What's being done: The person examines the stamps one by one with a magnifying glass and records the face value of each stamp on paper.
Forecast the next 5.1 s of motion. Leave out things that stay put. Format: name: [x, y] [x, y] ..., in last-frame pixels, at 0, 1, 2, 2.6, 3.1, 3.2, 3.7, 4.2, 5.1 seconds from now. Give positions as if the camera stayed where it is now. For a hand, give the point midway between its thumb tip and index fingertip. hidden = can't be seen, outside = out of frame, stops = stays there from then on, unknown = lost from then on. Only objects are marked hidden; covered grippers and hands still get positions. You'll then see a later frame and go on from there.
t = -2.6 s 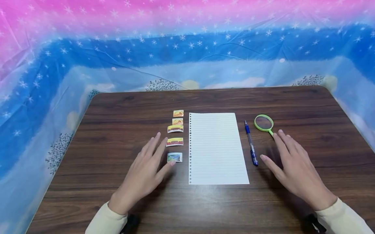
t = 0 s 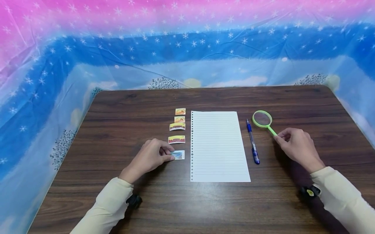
green magnifying glass: [264, 121] [219, 124] [193, 143] [187, 152] [185, 154] [185, 154] [185, 155] [196, 147] [232, 127]
right hand: [268, 137] [232, 137] [208, 151] [203, 157] [202, 159] [201, 159] [202, 159] [211, 154] [244, 140]

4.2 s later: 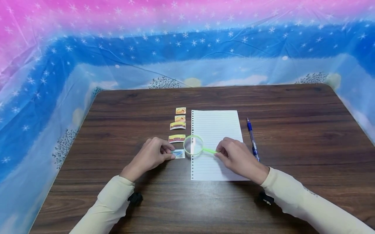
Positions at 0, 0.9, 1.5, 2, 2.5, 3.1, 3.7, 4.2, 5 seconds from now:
green magnifying glass: [196, 146] [232, 126] [255, 120] [263, 119] stops
left hand: [172, 152] [172, 153] [172, 153] [172, 153] [172, 153] [172, 153] [172, 152] [173, 151] [196, 156]
right hand: [211, 153] [244, 139] [263, 133] [269, 132] [272, 133] [272, 134] [273, 134] [271, 129] [250, 133]

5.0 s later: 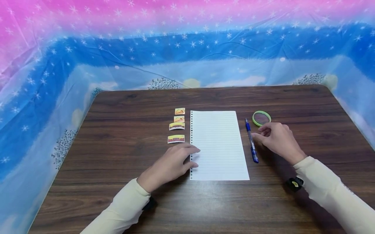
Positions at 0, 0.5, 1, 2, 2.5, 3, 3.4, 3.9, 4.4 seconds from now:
blue ballpoint pen: [251, 140] [251, 140] [252, 140] [255, 129] [252, 127] [249, 125] [249, 123] [249, 120] [247, 117]
left hand: [195, 156] [202, 161] [203, 164] stops
right hand: [248, 134] [243, 137] [244, 139] [250, 132] [247, 129] [245, 126] [243, 123] [241, 120] [236, 118]

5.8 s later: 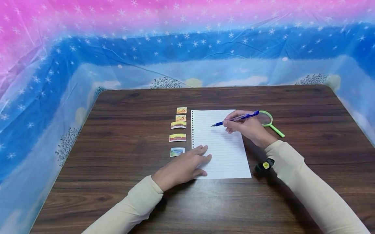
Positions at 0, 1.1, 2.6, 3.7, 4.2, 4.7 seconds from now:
blue ballpoint pen: [236, 119] [225, 121] [220, 125] stops
right hand: [219, 123] [207, 125] [202, 128] stops

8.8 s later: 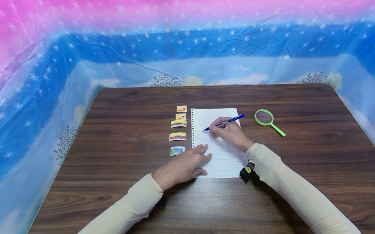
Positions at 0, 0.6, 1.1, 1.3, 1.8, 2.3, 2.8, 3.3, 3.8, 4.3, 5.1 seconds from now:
blue ballpoint pen: [224, 123] [223, 125] [224, 123] [225, 122] [224, 123] [225, 122] [230, 119] [242, 119] [252, 119] [259, 120] [265, 121]
left hand: [205, 163] [206, 164] [206, 163] [206, 163] [206, 163] [206, 163] [206, 162] [195, 152] [180, 148] [175, 149] [174, 150]
right hand: [206, 127] [206, 129] [207, 128] [208, 127] [207, 127] [207, 126] [212, 123] [222, 121] [233, 120] [241, 119] [251, 118]

